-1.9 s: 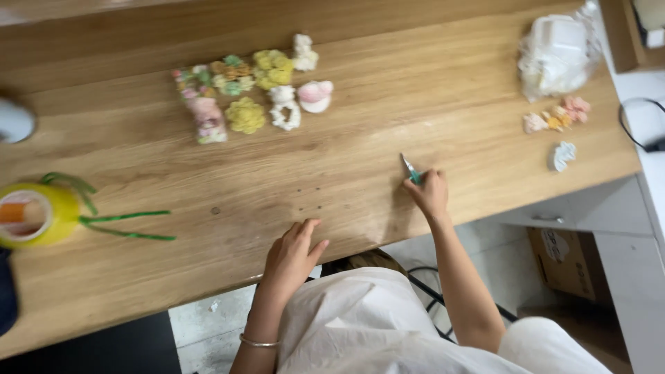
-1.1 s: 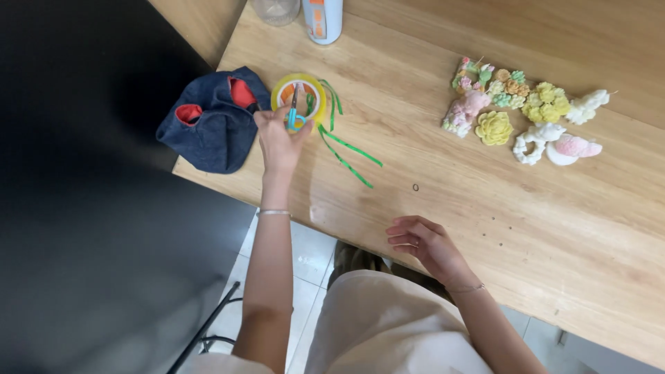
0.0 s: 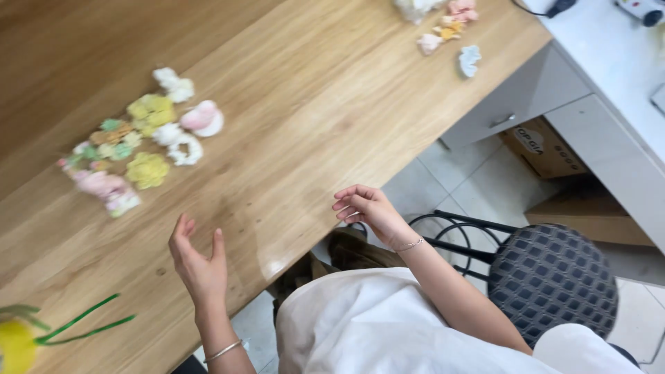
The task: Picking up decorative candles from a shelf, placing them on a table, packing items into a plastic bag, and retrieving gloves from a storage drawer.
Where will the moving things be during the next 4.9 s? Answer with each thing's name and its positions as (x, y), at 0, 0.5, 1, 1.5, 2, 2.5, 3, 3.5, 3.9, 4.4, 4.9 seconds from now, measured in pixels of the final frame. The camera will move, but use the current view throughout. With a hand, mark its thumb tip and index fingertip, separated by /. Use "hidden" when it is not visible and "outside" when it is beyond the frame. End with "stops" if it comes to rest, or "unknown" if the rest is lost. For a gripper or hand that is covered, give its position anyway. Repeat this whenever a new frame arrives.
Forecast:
orange flower candle: (449, 29) (449, 29) (449, 29) (449, 29) (449, 28) (458, 17) (388, 37) (277, 109) (245, 114) (239, 102) (233, 105)
pink rose cluster candle: (462, 9) (462, 9) (462, 9) (462, 9) (461, 10) (476, 9) outside (322, 62) (231, 67) (206, 78) (208, 80)
left hand: (218, 231)/(183, 216) (360, 141)/(353, 127) (402, 74)/(394, 55) (455, 37)/outside (451, 40)/(441, 5) (467, 24)/outside (407, 39)/(373, 29) (292, 105)/(261, 114) (255, 110)/(222, 125) (252, 103)/(213, 113) (265, 108)/(232, 123)
right hand: (348, 197)/(338, 199) (450, 133)/(441, 132) (491, 58)/(490, 51) (478, 16)/outside (473, 23)/outside (481, 25)/outside (452, 9)/outside (332, 75)/(321, 46) (235, 85)/(227, 51) (214, 93)/(206, 61) (243, 52)/(238, 36)

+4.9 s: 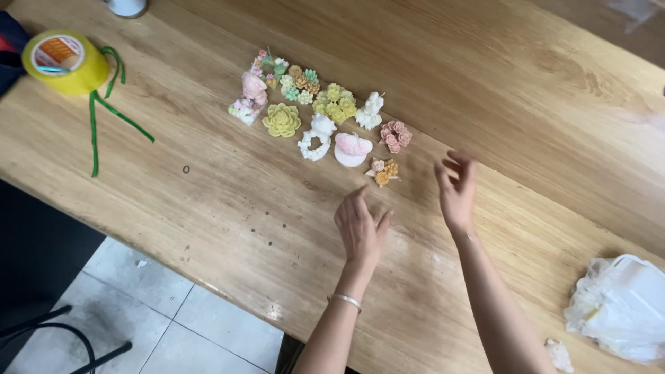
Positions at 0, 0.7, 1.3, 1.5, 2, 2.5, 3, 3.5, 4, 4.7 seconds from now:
pale pink figurine candle: (558, 354) (558, 354) (570, 367) outside outside (468, 344) (420, 262) (408, 246) (368, 222) (345, 185)
left hand: (394, 211)/(363, 184) outside/(547, 371) outside/(570, 355) outside outside outside/(471, 330) (398, 257)/(414, 263) (393, 247)/(400, 243) (367, 234)/(363, 215) (349, 191)/(339, 180)
right hand: (440, 166)/(453, 155) outside outside outside outside (495, 328)/(487, 322) (496, 285)/(464, 276) (495, 316)/(477, 304) (485, 326)/(470, 313) (478, 346)/(466, 332)

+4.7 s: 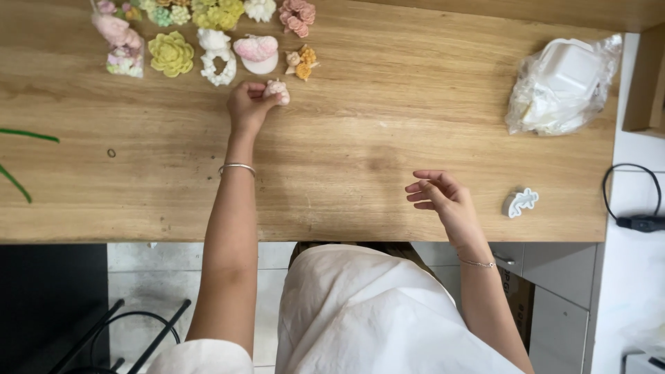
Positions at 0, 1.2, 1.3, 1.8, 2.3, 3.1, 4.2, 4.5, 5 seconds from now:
pale pink figurine candle: (276, 92) (299, 95) stops
clear plastic bag with foam box and scraps: (561, 86) (567, 86) (558, 87) (649, 98) (662, 134) (599, 197) (632, 200) (635, 219) outside
left hand: (282, 97)/(267, 90) (581, 76)/(564, 49) (553, 85)/(549, 68) (641, 96)/(652, 84) outside outside outside (659, 190)/(654, 187) outside
right hand: (426, 181)/(416, 174) (594, 62)/(637, 38) (597, 69)/(622, 46) outside outside (648, 167)/(637, 149) (656, 165)/(661, 164) (664, 199)/outside outside

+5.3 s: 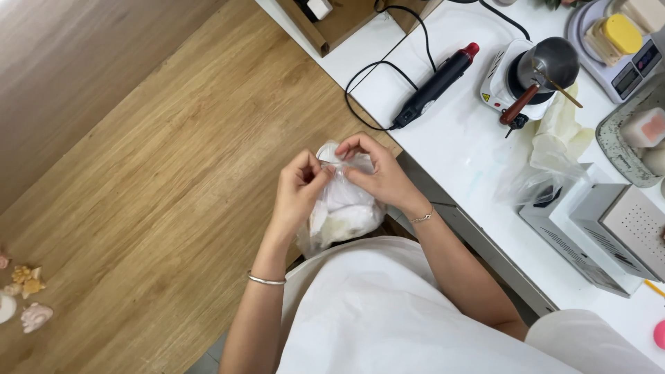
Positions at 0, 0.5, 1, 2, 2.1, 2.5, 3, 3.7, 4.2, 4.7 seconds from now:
clear plastic bag with foam box and scraps: (343, 203) (339, 193) (350, 186) (323, 165) (302, 137) (200, 36) (206, 48) (206, 48) hidden hidden
cream latex glove with clear liner: (557, 140) (557, 140) (557, 140) (557, 140) (557, 140) (557, 140) (557, 140) (557, 140) (579, 136) outside
cream latex glove with clear liner: hidden hidden hidden hidden hidden hidden hidden (590, 94) (607, 105) outside
left hand: (332, 169)/(317, 179) (303, 176)/(296, 189) (345, 183)/(345, 161) (293, 173)/(290, 172) (263, 135)/(259, 137) (174, 52)/(171, 49) (266, 86)/(225, 68) (558, 134)/(520, 123) (549, 162)/(544, 151) (650, 190)/(650, 185)
right hand: (345, 170)/(340, 154) (359, 151)/(358, 159) (367, 140)/(362, 145) (364, 117)/(356, 118) (375, 122)/(366, 121) (454, 211)/(446, 208) (495, 245)/(491, 240) (552, 187)/(584, 167) (573, 167)/(593, 155) outside

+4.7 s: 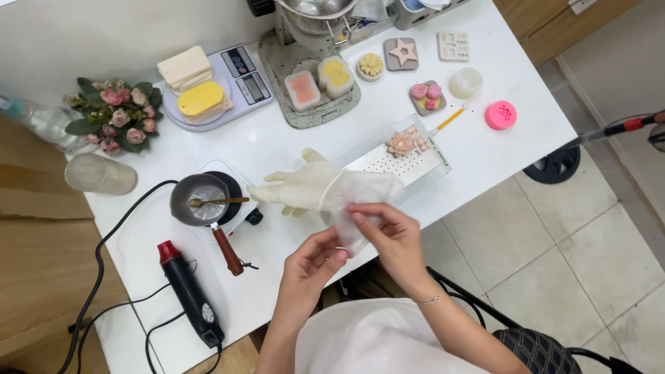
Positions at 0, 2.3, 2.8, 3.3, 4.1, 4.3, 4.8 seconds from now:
cream latex glove with clear liner: (327, 191) outside outside outside (555, 61) (562, 93) (541, 137)
cream latex glove with clear liner: (309, 205) outside stops
right hand: (357, 222)/(350, 210) (544, 54)/(532, 65) outside outside (530, 159)/(528, 159) (575, 137)/(546, 130) (555, 162)/(523, 156)

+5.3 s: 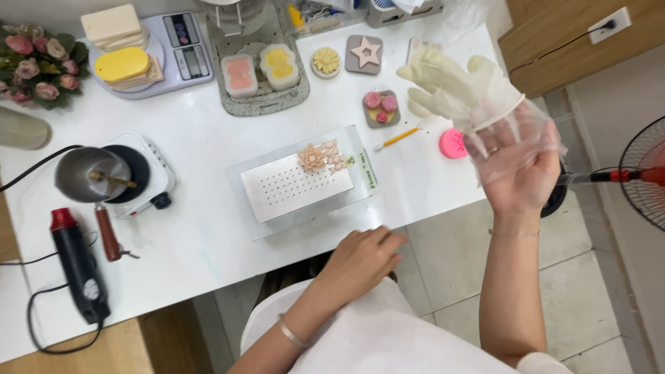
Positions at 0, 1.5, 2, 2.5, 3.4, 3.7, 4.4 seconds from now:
white desk drawer: hidden hidden (351, 243) (380, 241) (402, 307) stops
blue and clear plastic glove packet: hidden hidden hidden hidden (427, 239) (423, 230) (386, 247)
left hand: (398, 258)/(401, 240) (258, 339)/(246, 350) unknown
right hand: (552, 124)/(514, 96) (365, 255)/(364, 254) (362, 230)/(345, 226) (365, 239)/(348, 233) (409, 263)/(411, 260) (383, 261)/(389, 238) (365, 280)/(366, 274)

